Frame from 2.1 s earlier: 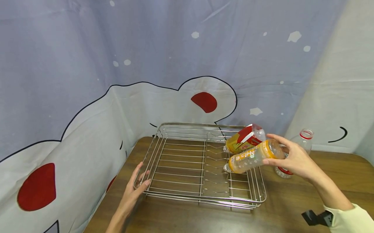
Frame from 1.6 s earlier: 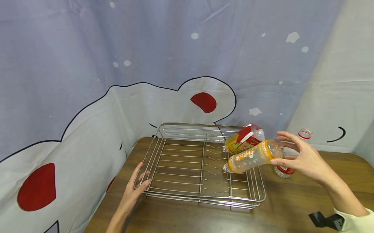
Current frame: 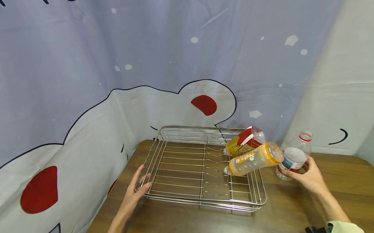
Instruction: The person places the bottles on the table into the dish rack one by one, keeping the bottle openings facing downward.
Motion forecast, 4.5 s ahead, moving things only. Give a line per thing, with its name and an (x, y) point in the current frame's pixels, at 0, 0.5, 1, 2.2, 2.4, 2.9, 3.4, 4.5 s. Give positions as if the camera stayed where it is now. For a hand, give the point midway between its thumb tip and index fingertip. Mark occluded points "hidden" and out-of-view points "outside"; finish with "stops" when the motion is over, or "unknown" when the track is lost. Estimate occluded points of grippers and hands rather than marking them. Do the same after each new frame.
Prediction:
clear water bottle with red and white label: (294, 158) (294, 157) (294, 157) (306, 156) (308, 155) (315, 152) (319, 148) (317, 146)
right hand: (288, 162) (283, 164) (285, 165) (294, 165) (296, 163) (303, 161) (306, 160) (312, 162)

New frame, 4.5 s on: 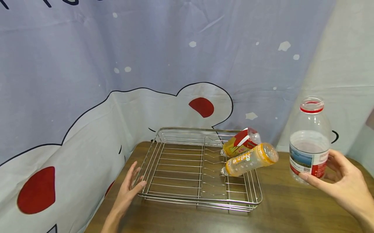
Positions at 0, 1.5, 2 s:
clear water bottle with red and white label: (309, 145) (266, 148) hidden
left hand: (139, 169) (162, 161) unknown
right hand: (305, 161) (274, 158) unknown

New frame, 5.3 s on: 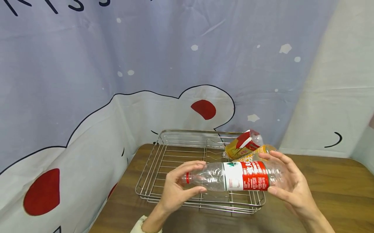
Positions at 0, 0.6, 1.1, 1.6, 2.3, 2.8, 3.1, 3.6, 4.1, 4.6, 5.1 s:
clear water bottle with red and white label: (236, 176) (241, 174) (262, 163) (278, 156) (281, 156) (281, 159) (276, 162) (267, 171) (268, 176) (270, 177) (265, 183)
left hand: (203, 177) (195, 173) (169, 165) (149, 165) (148, 172) stops
right hand: (266, 168) (267, 168) (288, 159) (308, 152) (310, 151) (309, 155) (302, 158) (288, 165) (286, 168) (286, 170) (275, 175)

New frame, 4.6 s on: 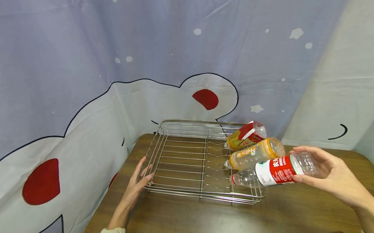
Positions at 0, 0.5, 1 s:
clear water bottle with red and white label: (273, 172) (268, 177) hidden
right hand: (290, 165) (279, 169) unknown

